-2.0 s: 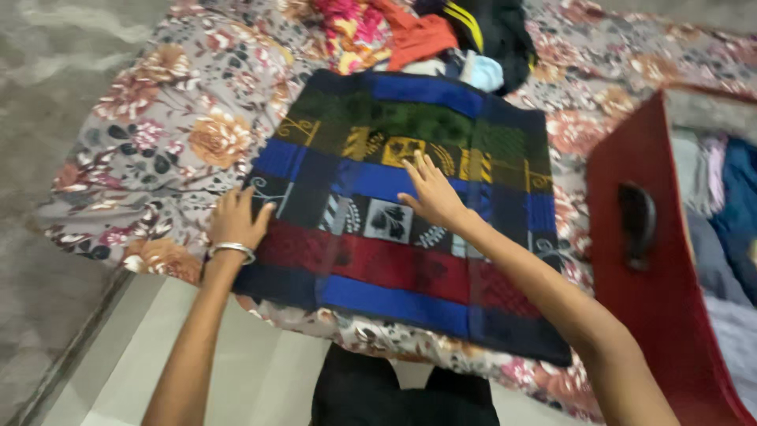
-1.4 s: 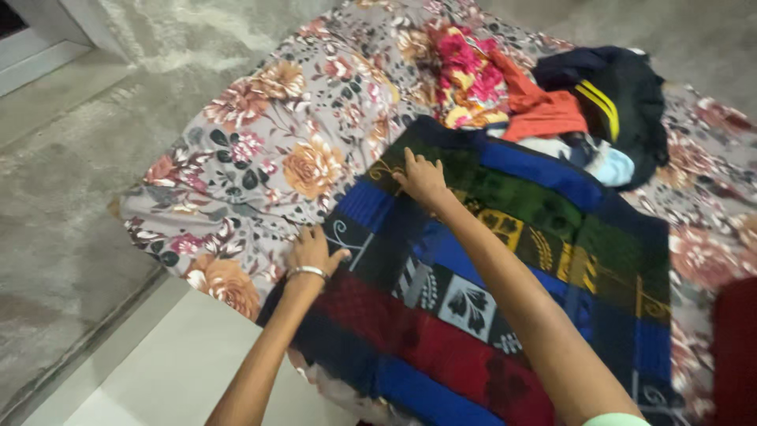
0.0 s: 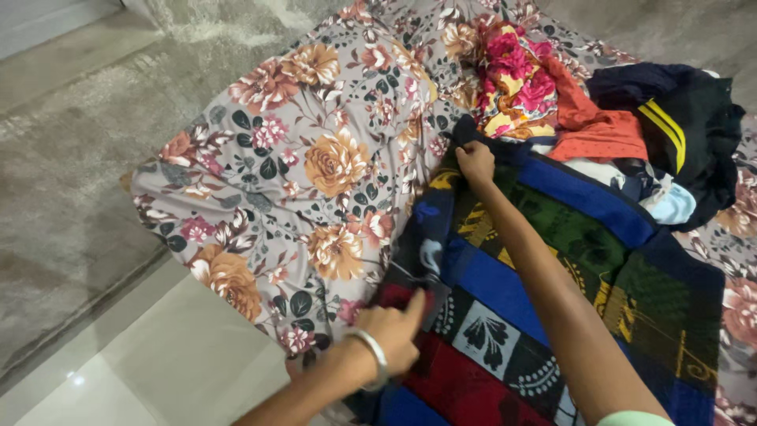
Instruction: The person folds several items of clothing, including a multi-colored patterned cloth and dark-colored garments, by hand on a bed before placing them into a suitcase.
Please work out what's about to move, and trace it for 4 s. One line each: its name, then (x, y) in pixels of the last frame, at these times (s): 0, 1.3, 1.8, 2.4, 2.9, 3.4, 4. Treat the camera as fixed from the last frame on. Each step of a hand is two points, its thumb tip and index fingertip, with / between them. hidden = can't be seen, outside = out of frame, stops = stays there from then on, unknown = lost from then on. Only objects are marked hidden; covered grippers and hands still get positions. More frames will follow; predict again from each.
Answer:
multi-colored patterned dark cloth: (532, 290) (561, 357) (558, 365) (561, 364) (568, 358) (559, 368) (583, 391)
left hand: (404, 345)/(412, 289) outside outside outside outside outside outside/(518, 394)
right hand: (460, 148)/(469, 148) (724, 246)/(724, 247) (726, 276)/outside (616, 266)/(659, 244) (630, 198)/(643, 195) (545, 282)/(579, 261) outside

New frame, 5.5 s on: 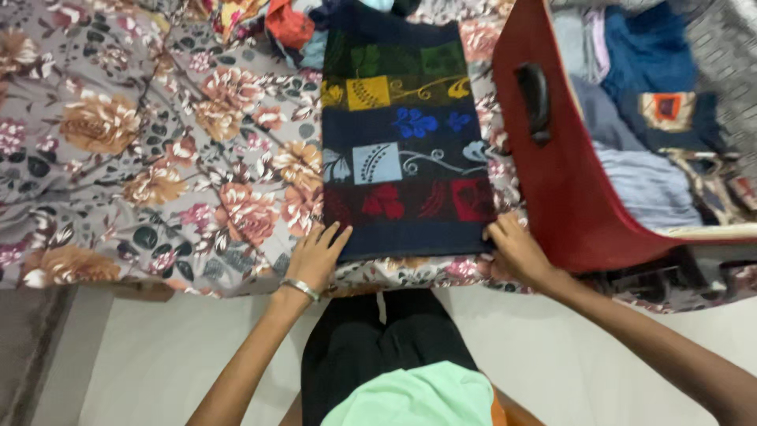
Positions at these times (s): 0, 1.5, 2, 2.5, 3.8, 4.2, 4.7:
multi-colored patterned dark cloth: (402, 140) (396, 159) (398, 164) (399, 153) (406, 93) (398, 91) (393, 93)
left hand: (333, 261)/(346, 225) (346, 276)/(361, 247) (343, 268)/(347, 260) (334, 229)/(334, 219) (328, 40)/(317, 36) (328, 28)/(316, 19) (377, 93)/(359, 65)
right hand: (498, 254)/(490, 236) (482, 284)/(455, 249) (492, 275)/(471, 252) (493, 241)/(487, 221) (471, 37)/(476, 34) (454, 22)/(466, 17) (395, 82)/(399, 60)

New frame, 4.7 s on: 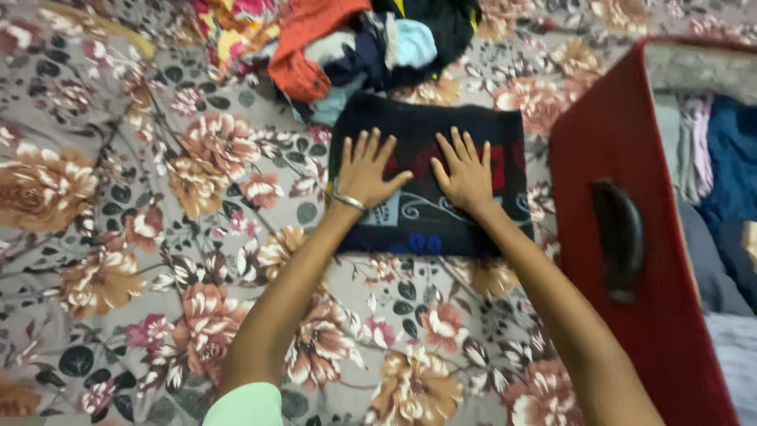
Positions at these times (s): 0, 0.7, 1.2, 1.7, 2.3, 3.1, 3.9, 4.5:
multi-colored patterned dark cloth: (428, 178) (427, 178) (429, 179) (427, 178) (435, 179) (428, 225) (427, 222) (426, 367)
left hand: (408, 179)/(389, 138) (406, 168)/(377, 128) (407, 168)/(378, 128) (409, 167)/(377, 127) (394, 193)/(378, 151) (398, 311)/(382, 249) (360, 273)/(372, 261) (326, 393)/(341, 364)
right hand: (433, 163)/(441, 134) (434, 161)/(465, 129) (435, 162)/(463, 128) (438, 161)/(465, 129) (451, 195)/(472, 162) (457, 296)/(460, 250) (494, 294)/(492, 270) outside/(524, 406)

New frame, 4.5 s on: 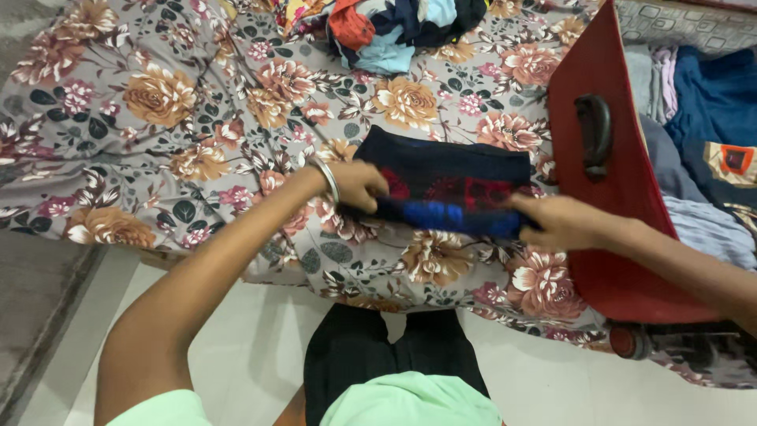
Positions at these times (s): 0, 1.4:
multi-colored patterned dark cloth: (442, 183) (433, 155)
left hand: (372, 208)/(381, 199) (416, 148)/(396, 122)
right hand: (524, 235)/(509, 208) (438, 153)/(449, 122)

